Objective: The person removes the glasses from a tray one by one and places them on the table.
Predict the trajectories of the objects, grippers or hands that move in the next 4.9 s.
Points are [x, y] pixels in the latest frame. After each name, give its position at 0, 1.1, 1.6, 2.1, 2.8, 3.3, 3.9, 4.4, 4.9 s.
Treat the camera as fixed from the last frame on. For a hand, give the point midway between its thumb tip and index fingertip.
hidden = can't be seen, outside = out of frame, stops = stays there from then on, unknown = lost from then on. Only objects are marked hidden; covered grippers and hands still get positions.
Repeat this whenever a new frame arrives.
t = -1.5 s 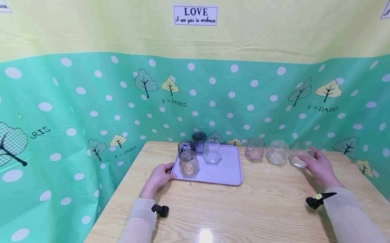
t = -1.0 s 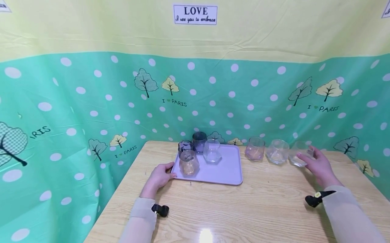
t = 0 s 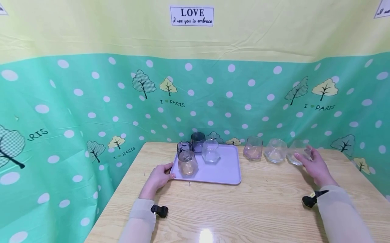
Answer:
right hand: [304, 150] [305, 151] [307, 151] [311, 152] [300, 152] [288, 152] [246, 152] [222, 153] [214, 151]

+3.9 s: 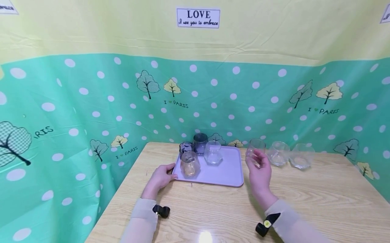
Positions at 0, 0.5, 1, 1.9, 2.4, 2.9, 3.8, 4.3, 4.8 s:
clear faceted glass: [213, 153] [213, 153] [214, 153] [213, 153] [213, 153] [214, 153] [215, 154] [216, 156] [219, 162]
right hand: [249, 154] [225, 155] [216, 153] [211, 148] [211, 149] [211, 150] [212, 151] [213, 153] [219, 156]

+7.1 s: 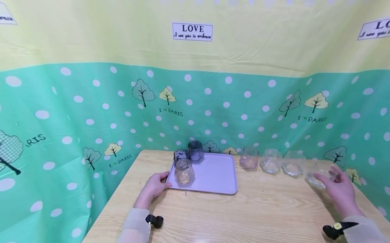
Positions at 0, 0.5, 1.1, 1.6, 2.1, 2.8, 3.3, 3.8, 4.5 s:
right hand: [327, 170] [329, 167] [327, 166] [326, 166] [327, 171] [307, 156] [244, 165] [204, 172] [187, 166]

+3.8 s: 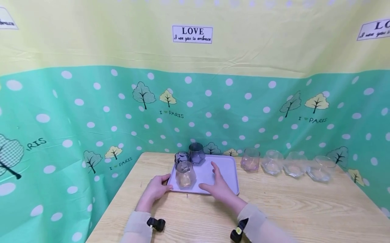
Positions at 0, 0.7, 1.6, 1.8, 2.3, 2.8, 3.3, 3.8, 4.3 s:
right hand: [205, 173] [188, 167] [181, 171] stops

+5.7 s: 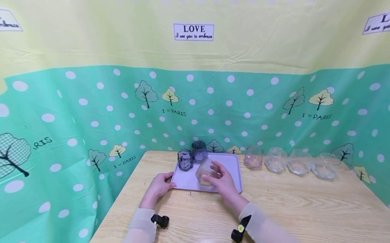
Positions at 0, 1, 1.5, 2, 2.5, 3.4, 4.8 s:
amber faceted glass: [207, 173] [250, 175] [257, 176] stops
right hand: [206, 169] [250, 172] [258, 173] [259, 173] [259, 173] [258, 173] [259, 162]

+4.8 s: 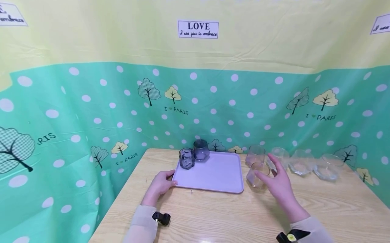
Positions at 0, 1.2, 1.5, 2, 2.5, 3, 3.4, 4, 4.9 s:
right hand: [262, 162] [219, 168] [205, 168] [190, 162] [189, 159] [188, 158] [188, 157] [188, 158] [186, 161]

